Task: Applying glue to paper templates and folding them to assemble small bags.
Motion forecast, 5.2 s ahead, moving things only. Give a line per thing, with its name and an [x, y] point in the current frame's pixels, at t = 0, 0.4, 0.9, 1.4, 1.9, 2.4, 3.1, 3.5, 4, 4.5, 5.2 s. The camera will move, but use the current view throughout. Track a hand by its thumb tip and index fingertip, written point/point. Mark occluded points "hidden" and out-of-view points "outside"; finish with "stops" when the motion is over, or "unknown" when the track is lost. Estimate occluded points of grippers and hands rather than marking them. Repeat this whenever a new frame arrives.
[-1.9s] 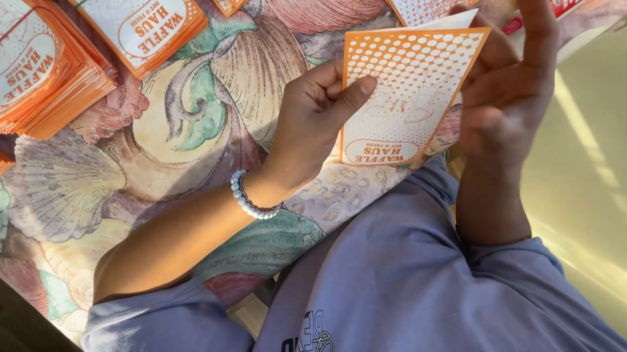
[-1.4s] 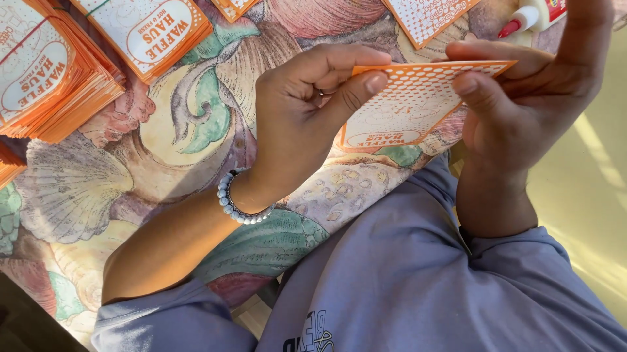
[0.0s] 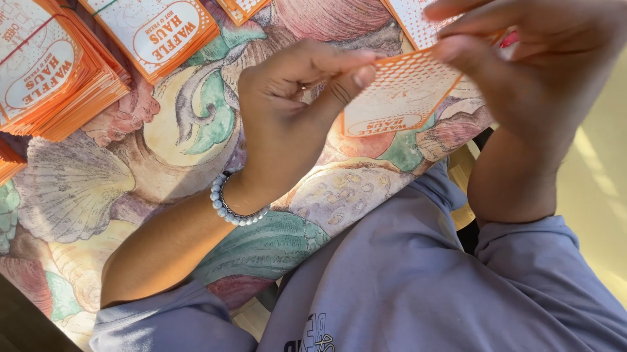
orange and white Waffle Haus paper bag template: [402, 93] [380, 85] [419, 93] [419, 94] [425, 113] [401, 119] [402, 122] [416, 120] [489, 60] hidden hidden
orange and white Waffle Haus paper bag template: [419, 16] [419, 16] [419, 16] [419, 16] [419, 16] [419, 16] [419, 16] [419, 16] [419, 16] [419, 16] outside
left hand: [366, 64]/[367, 56] [318, 29]/[326, 17] [368, 69]/[364, 62] [365, 66]/[361, 62] [374, 127]/[378, 84] [379, 160]/[382, 105] [366, 153]/[379, 108] [388, 163]/[387, 117] [418, 210]/[418, 162] [393, 171]/[411, 147] [399, 68]/[397, 6]
right hand: [426, 43]/[459, 34] [436, 102]/outside [477, 70]/[571, 4] [498, 60]/outside [456, 59]/[464, 45] [404, 100]/[385, 91] [429, 90]/[400, 79] [484, 89]/[470, 59] [519, 76]/[617, 5] outside outside

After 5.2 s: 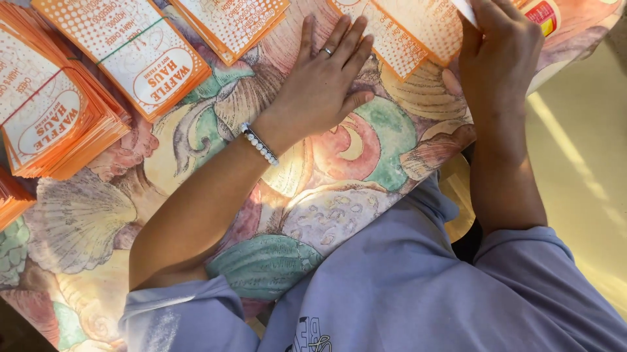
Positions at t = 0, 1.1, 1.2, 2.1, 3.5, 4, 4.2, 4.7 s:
orange and white Waffle Haus paper bag template: [411, 24] [379, 72] [375, 79] [377, 82] [364, 90] stops
white glue bottle with red label and nozzle: [539, 17] [527, 33] [525, 36] hidden [467, 114] [464, 117] [439, 143] [452, 130]
left hand: [377, 93]/[372, 38] [365, 112]/[380, 77] [365, 111]/[384, 80] [359, 136]/[384, 92] [365, 146]/[394, 102] stops
right hand: [475, 13]/[466, 19] [505, 26]/[567, 16] [505, 27]/[552, 28] unknown

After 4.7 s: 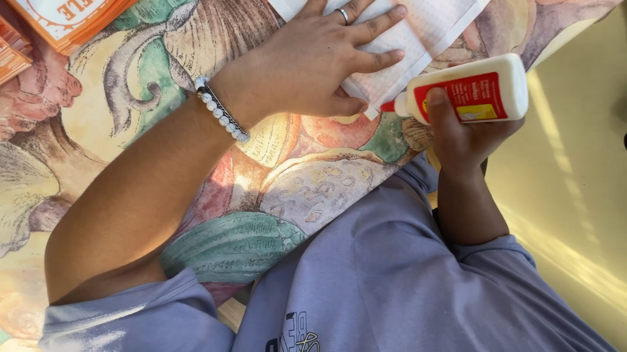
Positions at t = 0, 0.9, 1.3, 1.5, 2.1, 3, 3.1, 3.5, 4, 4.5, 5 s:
orange and white Waffle Haus paper bag template: [382, 27] [381, 29] [382, 32] [383, 30] [370, 46] [395, 49] [392, 50] [392, 53] [392, 57] stops
white glue bottle with red label and nozzle: [465, 93] [497, 71] [515, 57] [513, 57] [590, 64] [502, 109] [505, 105] [486, 117] [487, 110] [485, 112] [529, 88]
left hand: [363, 108]/[399, 55] [362, 108]/[399, 55] [359, 110]/[399, 58] [360, 109]/[401, 56] [362, 90]/[417, 66] [386, 119]/[416, 72] [383, 121]/[413, 72] [383, 125]/[411, 73] stops
right hand: [442, 81]/[473, 73] [477, 64]/[524, 68] [495, 50]/[545, 55] [497, 47]/[545, 54] [614, 51]/[588, 47] [471, 100]/[500, 91] [475, 97]/[501, 87] [460, 105]/[488, 95] [459, 102]/[476, 95] [455, 106]/[475, 97] [503, 83]/[552, 91]

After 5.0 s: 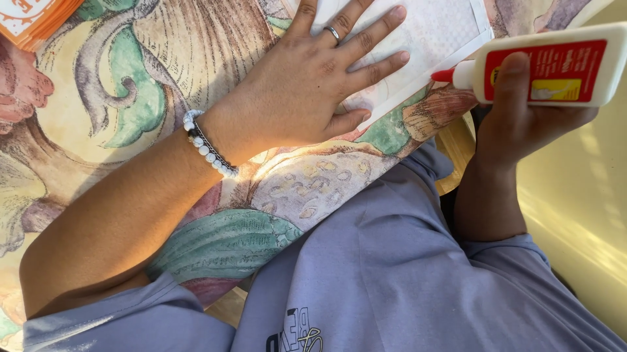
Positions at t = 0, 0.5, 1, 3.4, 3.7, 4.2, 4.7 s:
orange and white Waffle Haus paper bag template: [390, 35] [393, 36] [395, 33] [379, 35] [377, 33] [402, 77] [446, 64]
white glue bottle with red label and nozzle: [544, 68] [569, 54] [572, 52] outside stops
left hand: [374, 113]/[410, 53] [372, 116]/[410, 54] [375, 115]/[412, 51] [342, 109]/[371, 128] [340, 107]/[368, 124] [383, 0]/[310, 31] [429, 20]/[417, 50]
right hand: [517, 60]/[575, 68] [547, 44]/[591, 49] [553, 42]/[593, 51] outside outside [502, 60]/[492, 70] [533, 117]/outside

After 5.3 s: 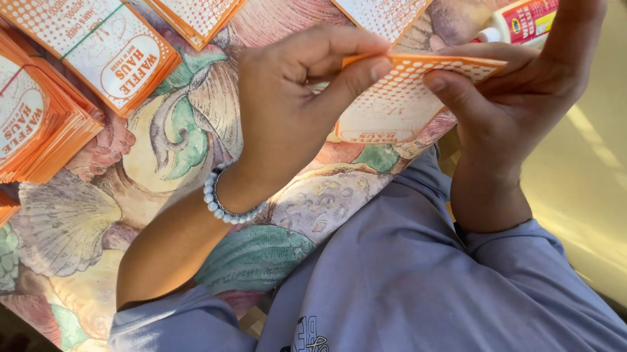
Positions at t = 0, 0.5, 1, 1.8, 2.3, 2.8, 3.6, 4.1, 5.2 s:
orange and white Waffle Haus paper bag template: [404, 98] [408, 107] [409, 111] [402, 95] [419, 43] [413, 78] [412, 72] [411, 67] [359, 120]
left hand: [389, 62]/[385, 50] [383, 74]/[383, 71] [385, 73]/[384, 77] [363, 56]/[352, 63] [333, 17]/[325, 22] [366, 48]/[363, 49] [343, 28]/[353, 29] [339, 26]/[347, 24] [325, 174]/[312, 113]
right hand: [422, 64]/outside [440, 57]/outside [457, 47]/outside [440, 54]/outside unknown

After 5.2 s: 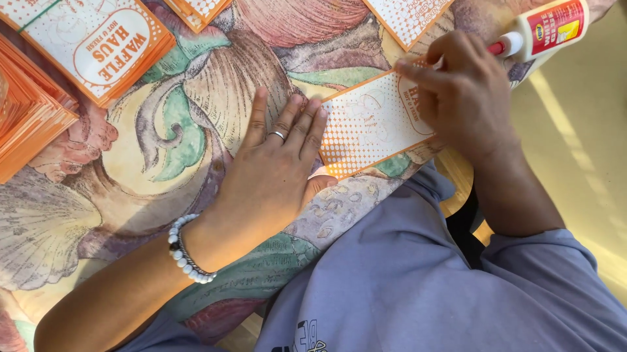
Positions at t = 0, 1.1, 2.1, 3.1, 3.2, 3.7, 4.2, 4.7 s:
orange and white Waffle Haus paper bag template: [377, 122] [406, 127] hidden hidden hidden hidden hidden hidden
orange and white Waffle Haus paper bag template: [407, 16] [407, 16] [407, 16] [391, 18] [396, 11] [387, 7] [390, 23] [382, 11]
left hand: [339, 180]/[326, 112] [386, 208]/[354, 124] [361, 162]/[366, 107] [317, 26]/[346, 18] [333, 29]/[356, 2] [356, 47]/outside [361, 42]/[375, 38] [337, 79]/[344, 66]
right hand: [421, 63]/[395, 65] [445, 141]/[510, 87] unknown

